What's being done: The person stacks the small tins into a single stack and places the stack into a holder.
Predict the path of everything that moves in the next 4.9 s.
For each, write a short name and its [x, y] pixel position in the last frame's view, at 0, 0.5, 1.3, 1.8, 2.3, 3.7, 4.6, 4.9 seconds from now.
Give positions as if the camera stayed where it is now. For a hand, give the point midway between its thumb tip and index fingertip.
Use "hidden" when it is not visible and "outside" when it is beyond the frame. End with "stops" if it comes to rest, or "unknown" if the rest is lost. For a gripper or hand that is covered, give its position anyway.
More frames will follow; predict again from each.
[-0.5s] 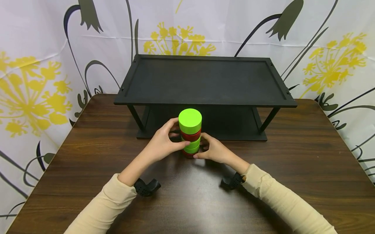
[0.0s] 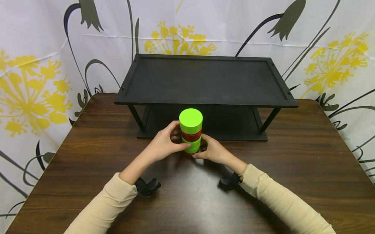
stack of green and red tins: [191, 135] [191, 135] [191, 135] [191, 132] [193, 124] [199, 99] [198, 81] [199, 74]
left hand: [181, 135] [182, 136] [181, 136] [181, 133] [183, 125] [187, 97] [185, 79] [185, 73]
right hand: [186, 146] [185, 147] [184, 146] [186, 145] [188, 139] [194, 122] [193, 108] [193, 104]

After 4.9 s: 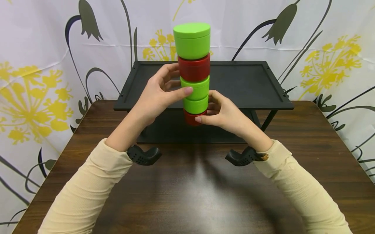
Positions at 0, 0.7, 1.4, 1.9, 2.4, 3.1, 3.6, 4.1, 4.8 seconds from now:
stack of green and red tins: [195, 79] [195, 68] [196, 60] [196, 57] [196, 57] [199, 58] stops
left hand: [181, 78] [181, 68] [183, 62] [183, 58] [183, 58] [187, 60] [186, 60] [175, 55] [136, 74]
right hand: [191, 108] [191, 100] [192, 91] [191, 86] [191, 85] [192, 85] [192, 84] [198, 77] [245, 70]

